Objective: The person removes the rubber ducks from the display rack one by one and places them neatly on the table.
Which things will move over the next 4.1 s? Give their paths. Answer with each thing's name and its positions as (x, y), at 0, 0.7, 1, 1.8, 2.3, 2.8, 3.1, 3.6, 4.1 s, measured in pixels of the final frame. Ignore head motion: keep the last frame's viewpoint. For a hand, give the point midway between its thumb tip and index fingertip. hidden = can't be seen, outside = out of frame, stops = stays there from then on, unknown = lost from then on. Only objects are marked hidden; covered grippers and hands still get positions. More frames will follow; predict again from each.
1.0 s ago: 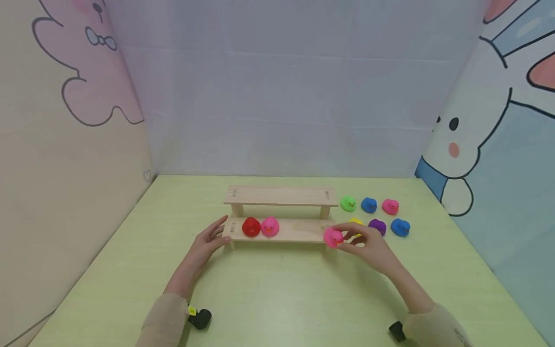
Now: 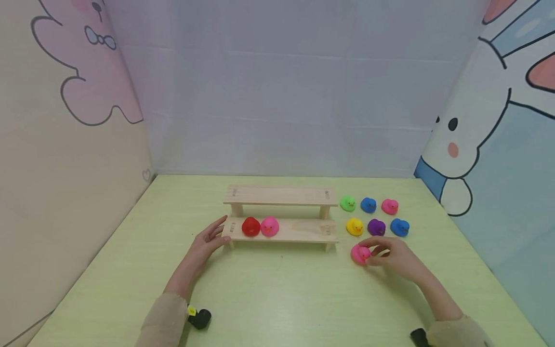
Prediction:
right hand: (360, 252) (360, 255) (360, 255) (362, 254) (364, 238) (359, 227) (354, 223) (336, 218) (303, 216)

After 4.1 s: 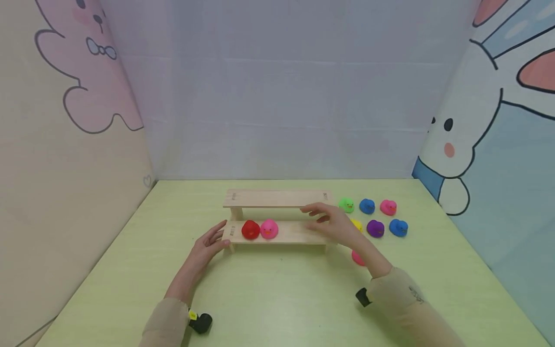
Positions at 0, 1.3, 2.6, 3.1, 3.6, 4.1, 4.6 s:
pink rubber duck: (270, 229) (269, 230) (268, 230) (275, 228) (302, 233) (349, 237) (379, 238)
right hand: (302, 218) (264, 226) (263, 230) (269, 227) (296, 232) (346, 235) (375, 235)

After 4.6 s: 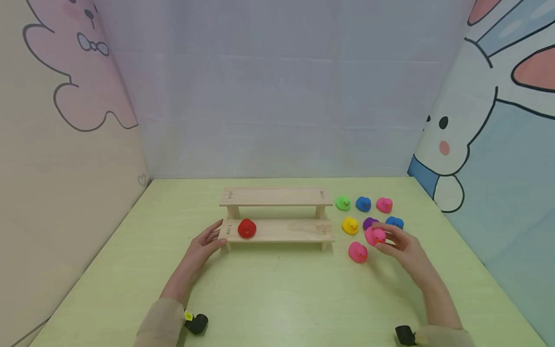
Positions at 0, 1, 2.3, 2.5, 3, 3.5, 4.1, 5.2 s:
pink rubber duck: (376, 236) (382, 251) stops
right hand: (372, 233) (377, 248) (380, 248) (384, 244) (369, 228) (320, 222) (264, 225) (241, 229)

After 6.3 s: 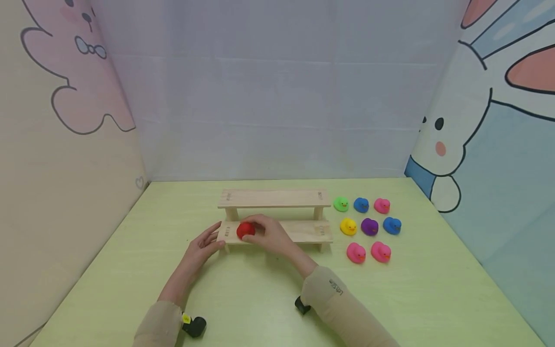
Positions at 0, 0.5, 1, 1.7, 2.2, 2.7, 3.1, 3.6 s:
red rubber duck: (245, 230) (250, 234) (264, 235) (322, 232) (374, 236) (404, 241) (407, 246) (406, 253)
right hand: (240, 231) (245, 235) (260, 236) (320, 230) (372, 234) (403, 238) (405, 245) (405, 251)

